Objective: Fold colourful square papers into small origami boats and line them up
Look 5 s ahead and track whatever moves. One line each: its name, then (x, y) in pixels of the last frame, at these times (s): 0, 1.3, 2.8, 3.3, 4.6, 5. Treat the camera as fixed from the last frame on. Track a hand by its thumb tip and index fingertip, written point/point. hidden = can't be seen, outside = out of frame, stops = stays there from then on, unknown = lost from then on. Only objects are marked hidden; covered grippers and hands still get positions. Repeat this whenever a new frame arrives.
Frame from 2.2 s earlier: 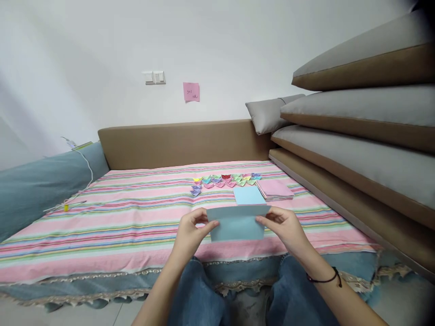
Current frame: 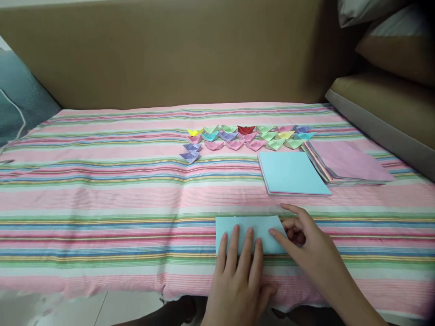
light blue paper sheet: (250, 235) (250, 236) (248, 234) (250, 234) (245, 236) (243, 244)
left hand: (271, 283)/(263, 242) (262, 278)/(262, 241) (260, 275)/(259, 240) (259, 274)/(259, 240) (262, 230)/(242, 215) (264, 241)/(244, 225)
right hand: (273, 228)/(279, 208) (273, 226)/(279, 205) (275, 228)/(274, 216) (277, 219)/(277, 219) (269, 240)/(265, 238) (271, 240)/(266, 241)

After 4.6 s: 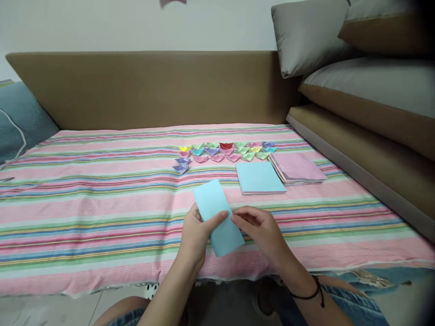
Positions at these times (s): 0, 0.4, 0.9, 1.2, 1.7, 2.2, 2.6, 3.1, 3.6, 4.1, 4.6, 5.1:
light blue paper sheet: (219, 217) (218, 222) (218, 222) (219, 223) (220, 224) (219, 224) (220, 224) (220, 224) (227, 228) (239, 240) (237, 234) (237, 234)
left hand: (228, 211)/(218, 206) (230, 218)/(220, 212) (227, 217)/(219, 207) (228, 218)/(220, 208) (228, 216)/(222, 209) (226, 216)/(222, 210) (227, 217)/(222, 210) (228, 218)/(222, 211) (230, 220)/(222, 215) (231, 255)/(237, 244) (247, 262)/(238, 234) (248, 261)/(239, 235)
right hand: (233, 217)/(232, 219) (233, 216)/(232, 220) (231, 219)/(236, 215) (232, 215)/(233, 216) (233, 213)/(232, 215) (235, 214)/(232, 215) (234, 215)/(232, 215) (229, 217)/(231, 223) (232, 218)/(235, 225) (235, 231)/(240, 231) (233, 227)/(234, 224) (233, 228)/(234, 224)

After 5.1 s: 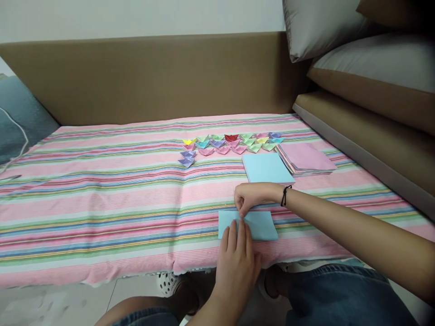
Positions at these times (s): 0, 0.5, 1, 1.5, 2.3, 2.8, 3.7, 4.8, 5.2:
light blue paper sheet: (247, 225) (246, 225) (248, 226) (249, 226) (249, 225) (248, 226) (251, 233) stops
left hand: (258, 250)/(249, 225) (259, 250)/(248, 224) (259, 250)/(246, 223) (262, 249)/(244, 218) (264, 250)/(244, 217) (264, 251)/(243, 218) (240, 221)/(230, 205) (235, 218)/(234, 214) (235, 217)/(234, 213)
right hand: (243, 219)/(243, 215) (240, 221)/(243, 215) (243, 219)/(244, 217) (243, 217)/(245, 217) (244, 216)/(245, 217) (243, 217)/(245, 217) (267, 223)/(271, 228) (262, 215)/(259, 210) (262, 215)/(260, 211)

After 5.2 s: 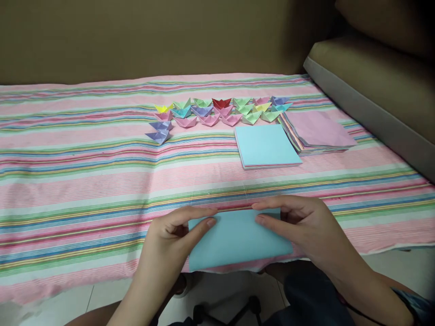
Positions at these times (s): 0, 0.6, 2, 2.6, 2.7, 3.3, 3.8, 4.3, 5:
light blue paper sheet: (238, 239) (239, 239) (238, 238) (235, 229) (235, 229) (233, 222) stops
left hand: (215, 220)/(216, 212) (216, 221)/(212, 205) (213, 221)/(215, 213) (215, 215)/(210, 202) (214, 214)/(212, 204) (212, 210)/(217, 203) (221, 216)/(227, 218) (229, 224)/(228, 215) (230, 237)/(231, 217)
right hand: (256, 215)/(253, 208) (256, 215)/(253, 209) (257, 214)/(251, 205) (252, 211)/(247, 204) (252, 209)/(246, 197) (250, 206)/(245, 194) (242, 214)/(236, 215) (239, 222)/(237, 213) (244, 235)/(236, 213)

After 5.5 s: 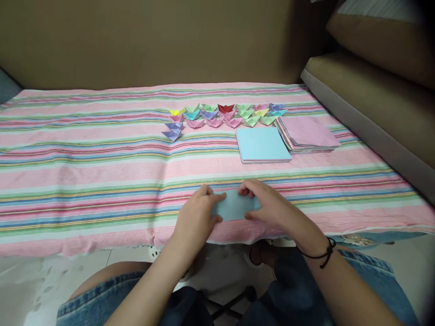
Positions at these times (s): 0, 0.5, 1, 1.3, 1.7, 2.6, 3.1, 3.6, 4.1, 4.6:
light blue paper sheet: (232, 205) (232, 206) (229, 203) (234, 228) (237, 228) (204, 209) (225, 222) (226, 219) (234, 203) (239, 202)
left hand: (216, 217)/(227, 195) (197, 218)/(219, 192) (212, 229)/(221, 191) (234, 209)/(230, 200) (233, 207)/(227, 192) (200, 192)/(185, 174) (216, 208)/(212, 195) (225, 204)/(228, 207) (201, 196)/(206, 200) (170, 200)/(171, 204)
right hand: (251, 211)/(241, 197) (267, 204)/(253, 195) (237, 212)/(232, 215) (235, 208)/(232, 212) (236, 207)/(232, 213) (260, 194)/(260, 199) (245, 198)/(246, 195) (231, 204)/(230, 206) (254, 187)/(253, 188) (271, 184)/(265, 183)

